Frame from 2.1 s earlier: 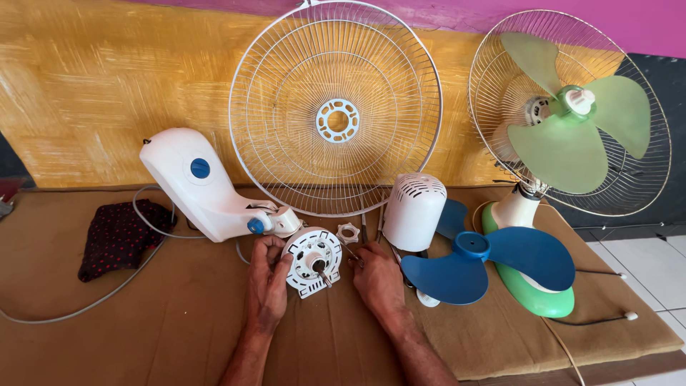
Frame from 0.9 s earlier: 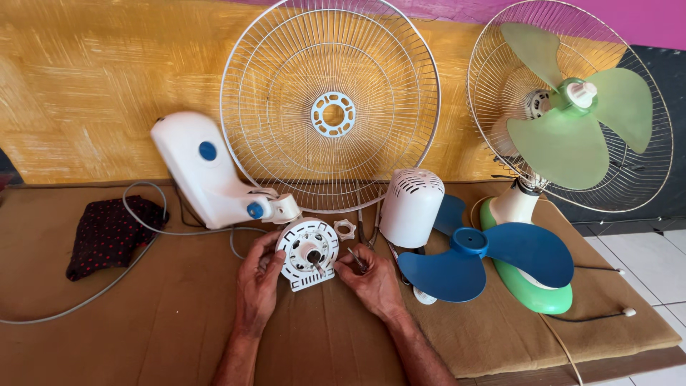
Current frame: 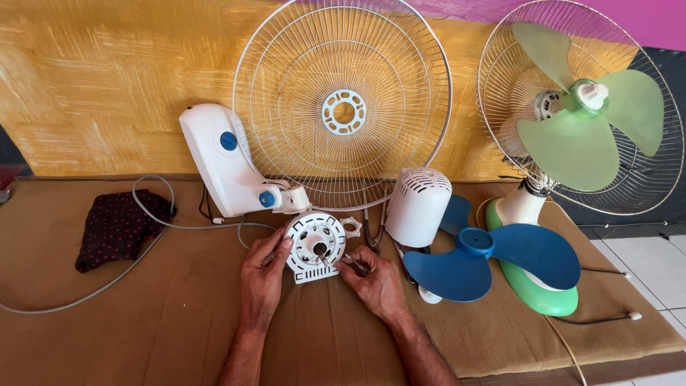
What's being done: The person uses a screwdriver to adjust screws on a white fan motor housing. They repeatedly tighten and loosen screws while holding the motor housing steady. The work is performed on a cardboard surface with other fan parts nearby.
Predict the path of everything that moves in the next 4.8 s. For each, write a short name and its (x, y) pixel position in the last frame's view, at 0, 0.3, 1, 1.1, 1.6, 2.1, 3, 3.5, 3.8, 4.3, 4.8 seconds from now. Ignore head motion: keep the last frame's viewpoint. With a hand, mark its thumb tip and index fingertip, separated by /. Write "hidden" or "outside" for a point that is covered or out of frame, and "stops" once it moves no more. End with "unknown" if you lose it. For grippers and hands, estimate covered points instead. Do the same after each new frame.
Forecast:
left hand: (287, 242)/(289, 226) (287, 242)/(287, 226) (285, 246)/(283, 228) (284, 246)/(284, 227) (286, 247)/(285, 229) (287, 249)/(289, 234) (287, 249)/(291, 244) stops

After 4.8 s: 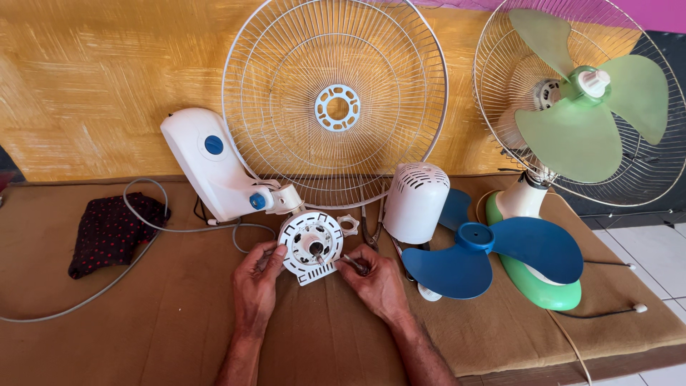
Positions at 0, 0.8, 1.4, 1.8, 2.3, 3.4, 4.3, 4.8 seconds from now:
small metal screwdriver: (355, 263) (332, 253) (310, 243) (291, 252) (310, 237) (318, 239) (314, 244) (313, 245)
left hand: (280, 249)/(284, 244) (285, 248)/(287, 243) (286, 248)/(288, 242) (287, 250)/(288, 241) (294, 247)/(293, 240) (303, 246)/(302, 239) stops
right hand: (343, 268)/(349, 267) (317, 266)/(304, 252) (304, 249)/(302, 238) (311, 251)/(307, 247) (311, 247)/(311, 240) (318, 249)/(323, 239) stops

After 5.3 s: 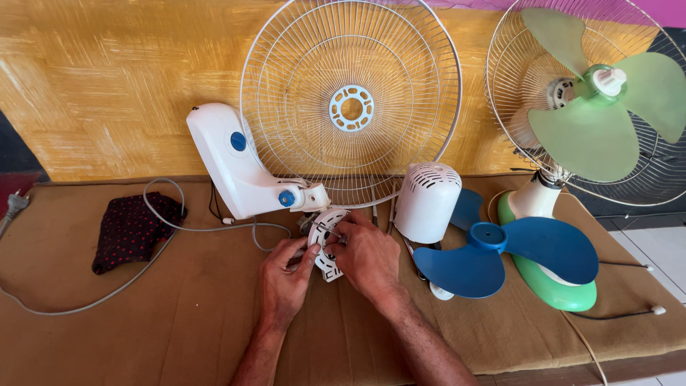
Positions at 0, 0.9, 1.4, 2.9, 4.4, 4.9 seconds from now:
small metal screwdriver: (331, 234) (348, 224) hidden hidden hidden hidden
right hand: (331, 248)/(335, 244) (348, 239)/(350, 213) (363, 270)/(353, 252) (362, 275)/(348, 254) (366, 266)/(348, 250) (367, 272)/(349, 252)

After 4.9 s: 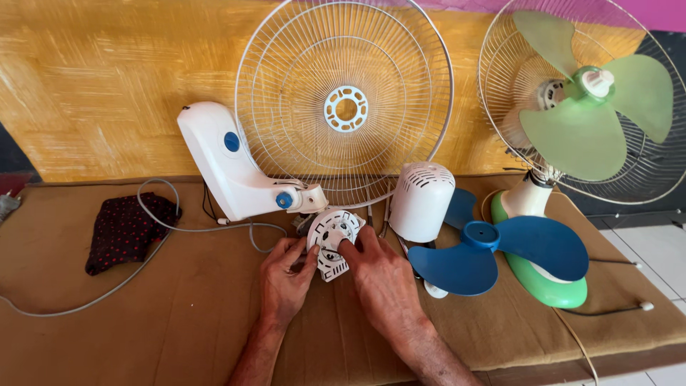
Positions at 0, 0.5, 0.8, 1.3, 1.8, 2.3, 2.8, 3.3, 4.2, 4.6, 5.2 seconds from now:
left hand: (318, 249)/(315, 235) (320, 249)/(316, 233) (320, 250)/(316, 233) (320, 250)/(316, 233) (321, 250)/(317, 234) (331, 260)/(315, 248) stops
right hand: (363, 271)/(346, 251) (363, 275)/(350, 255) (364, 276)/(351, 254) (366, 276)/(351, 254) (371, 276)/(354, 257) (363, 280)/(349, 256) (358, 280)/(343, 253) (359, 287)/(352, 257) (350, 270)/(352, 262) (357, 271)/(358, 263) (353, 266)/(358, 263)

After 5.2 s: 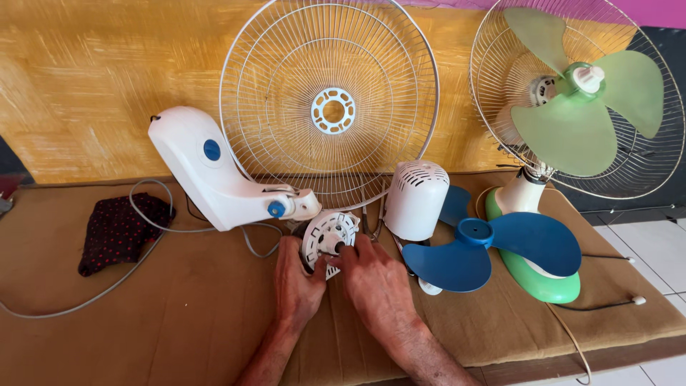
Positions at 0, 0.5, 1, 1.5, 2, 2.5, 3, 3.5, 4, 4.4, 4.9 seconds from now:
left hand: (324, 257)/(308, 249) (324, 255)/(307, 242) (322, 250)/(300, 237) (318, 251)/(300, 237) (320, 255)/(302, 241) stops
right hand: (346, 265)/(351, 261) (344, 266)/(347, 252) (350, 270)/(339, 254) (351, 269)/(341, 250) (344, 273)/(348, 263) (343, 273)/(347, 256) (345, 270)/(344, 257) (342, 274)/(346, 256) (355, 277)/(346, 256) (355, 274)/(348, 256) (346, 266)/(352, 259)

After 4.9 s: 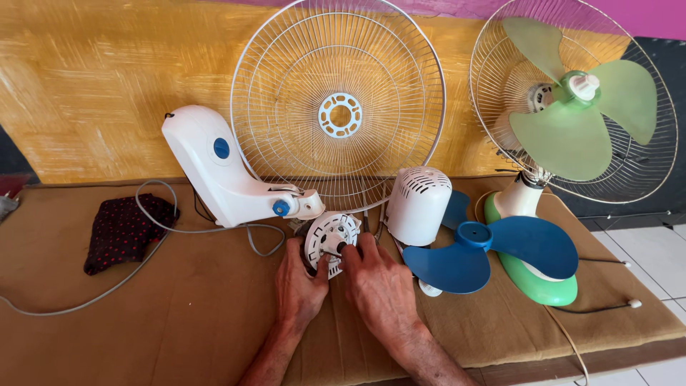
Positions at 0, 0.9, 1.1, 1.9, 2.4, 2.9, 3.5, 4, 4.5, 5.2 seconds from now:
white fan base with blue knobs: (220, 172) (220, 172) (220, 172) (211, 182) stops
right hand: (348, 268)/(354, 261) (343, 265)/(355, 262) (359, 281)/(350, 252) (345, 270)/(351, 265) (359, 282)/(341, 251) (349, 268)/(347, 254) (344, 263)/(344, 246) (334, 258)/(345, 258) (346, 261)/(343, 250) (345, 257)/(346, 252)

